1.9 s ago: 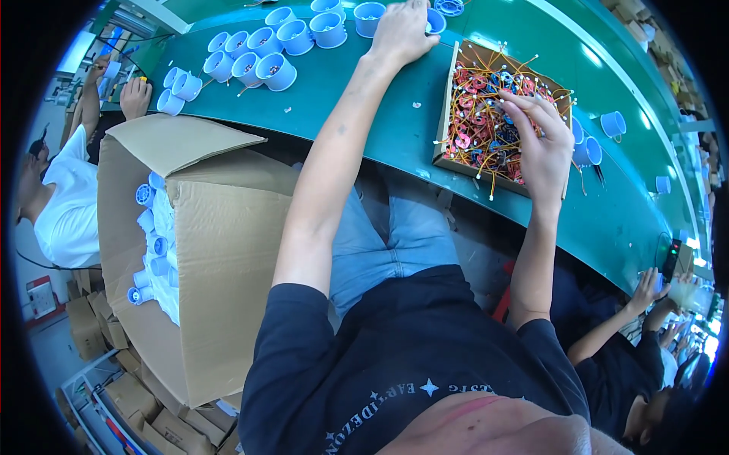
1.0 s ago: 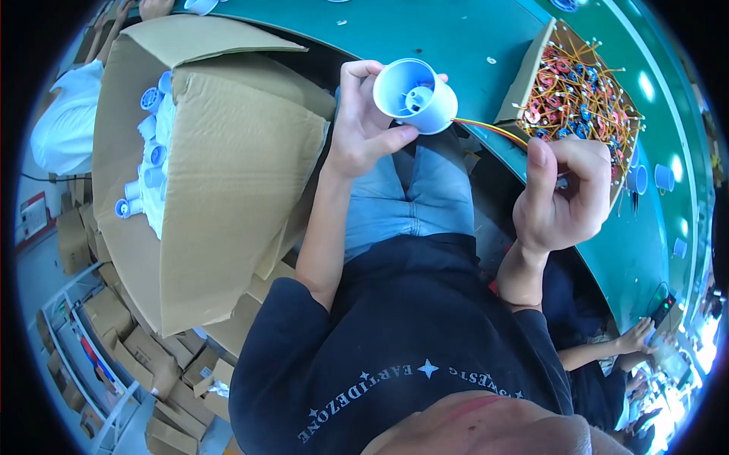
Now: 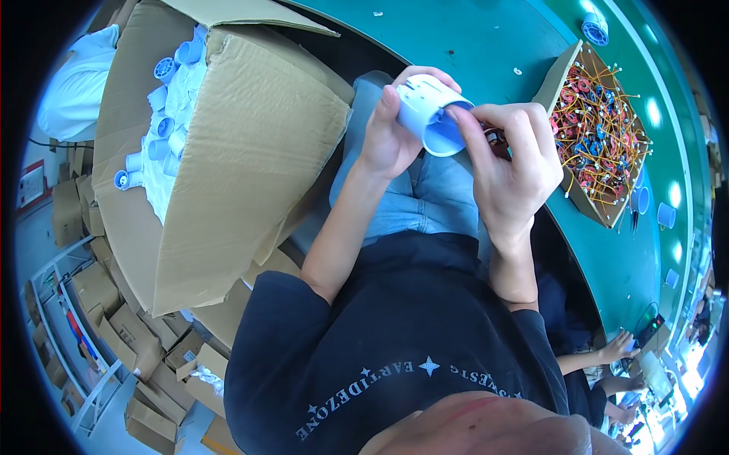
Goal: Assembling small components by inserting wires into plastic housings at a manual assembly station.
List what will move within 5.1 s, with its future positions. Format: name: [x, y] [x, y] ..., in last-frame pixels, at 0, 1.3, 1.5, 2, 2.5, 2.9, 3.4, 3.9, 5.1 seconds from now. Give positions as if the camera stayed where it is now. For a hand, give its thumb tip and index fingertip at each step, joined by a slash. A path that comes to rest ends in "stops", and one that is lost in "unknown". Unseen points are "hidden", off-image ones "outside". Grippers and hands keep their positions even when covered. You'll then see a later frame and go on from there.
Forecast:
pale blue plastic cup housing: [433, 114] [432, 111] [436, 107] [445, 108] [458, 114] [457, 123] [471, 107] [469, 102] [439, 69]
small round circuit board with orange wires: [492, 136] [452, 114] [452, 108] [448, 108] [460, 119] [466, 114] [472, 109] hidden [436, 69]
left hand: [356, 84]/[435, 74] [385, 74]/[440, 66] [384, 73]/[436, 66] [407, 67]/[455, 72] [438, 115]/[450, 88] [465, 126]/[449, 85] [481, 120]/[457, 71] [477, 98]/[466, 61] [421, 36]/[428, 14]
right hand: [449, 116]/[474, 111] [444, 126]/[452, 110] [446, 123]/[455, 107] [438, 163]/[481, 107] [442, 144]/[478, 88] [438, 151]/[472, 108] [445, 127]/[492, 86] [447, 124]/[485, 87] [416, 90]/[458, 51]

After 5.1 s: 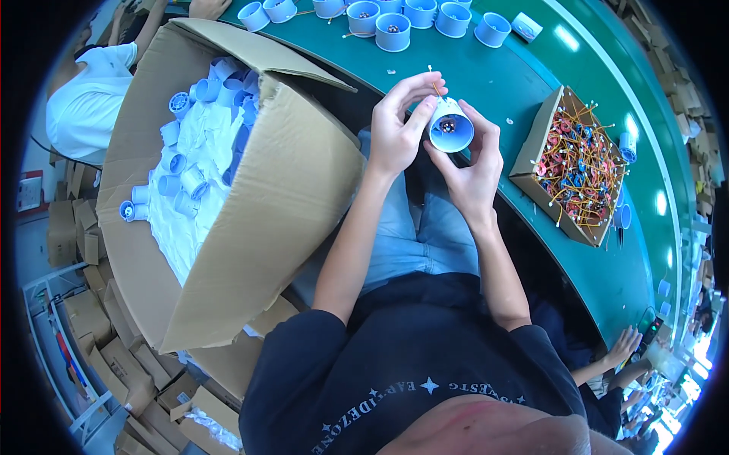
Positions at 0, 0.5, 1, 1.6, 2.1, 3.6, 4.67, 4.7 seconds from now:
pale blue plastic cup housing: [449, 126] [415, 49] [390, 39] stops
small round circuit board with orange wires: [448, 126] [415, 49] [391, 36] stops
pale blue plastic cup housing: [492, 30] [492, 30] [491, 28] [484, 134] [489, 119] [529, 180] [590, 192] [587, 186]
left hand: [432, 96]/[437, 75] [418, 66]/[407, 48] [397, 71]/[379, 58] [436, 99]/[467, 99] [457, 94]/[474, 100] [494, 142]/[529, 147] [586, 175]/[581, 169] [585, 170]/[579, 165]
right hand: [427, 144]/[463, 108] [402, 57]/[431, 44] [447, 38]/[481, 31] [483, 168]/[491, 148] [581, 167]/[583, 153] [601, 191]/[606, 174] [601, 192]/[608, 179] [605, 192]/[611, 179]

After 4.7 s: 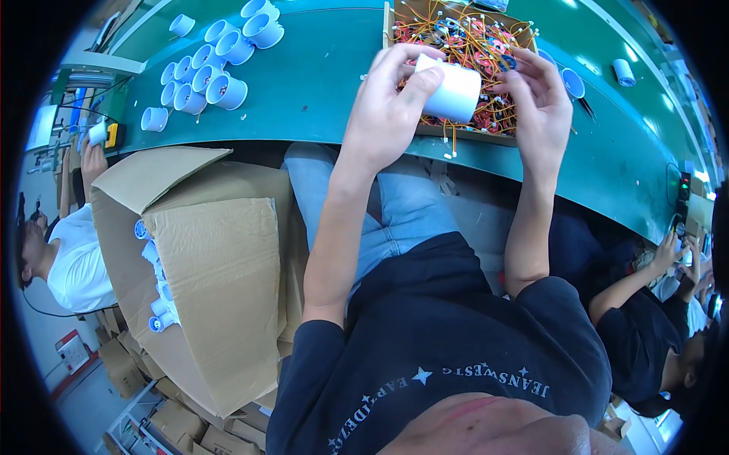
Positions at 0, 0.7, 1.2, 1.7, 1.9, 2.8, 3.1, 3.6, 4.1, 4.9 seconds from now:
pale blue plastic cup housing: [447, 90] [359, 103] [330, 124] [322, 150] [323, 154] [328, 145] [330, 145] [322, 148] [328, 182] [278, 247]
small round circuit board with orange wires: [507, 63] [465, 158] [385, 147] [333, 154] [332, 153] [327, 150] [332, 151] [325, 150] [322, 180] hidden
left hand: [443, 72]/[447, 68] [301, 82]/[368, 60] [272, 124]/[321, 85] [261, 156]/[315, 106] [269, 148]/[302, 108] [283, 134]/[317, 107] [288, 128]/[327, 110] [282, 131]/[316, 112] [322, 188]/[316, 158] [285, 243]/[242, 215]
right hand: [511, 73]/[512, 53] [465, 168]/[461, 135] [390, 157]/[385, 132] [334, 167]/[339, 148] [330, 166]/[339, 151] [334, 160]/[336, 145] [338, 162]/[339, 149] [338, 183]/[324, 145] [341, 202]/[310, 154] [294, 264]/[256, 229]

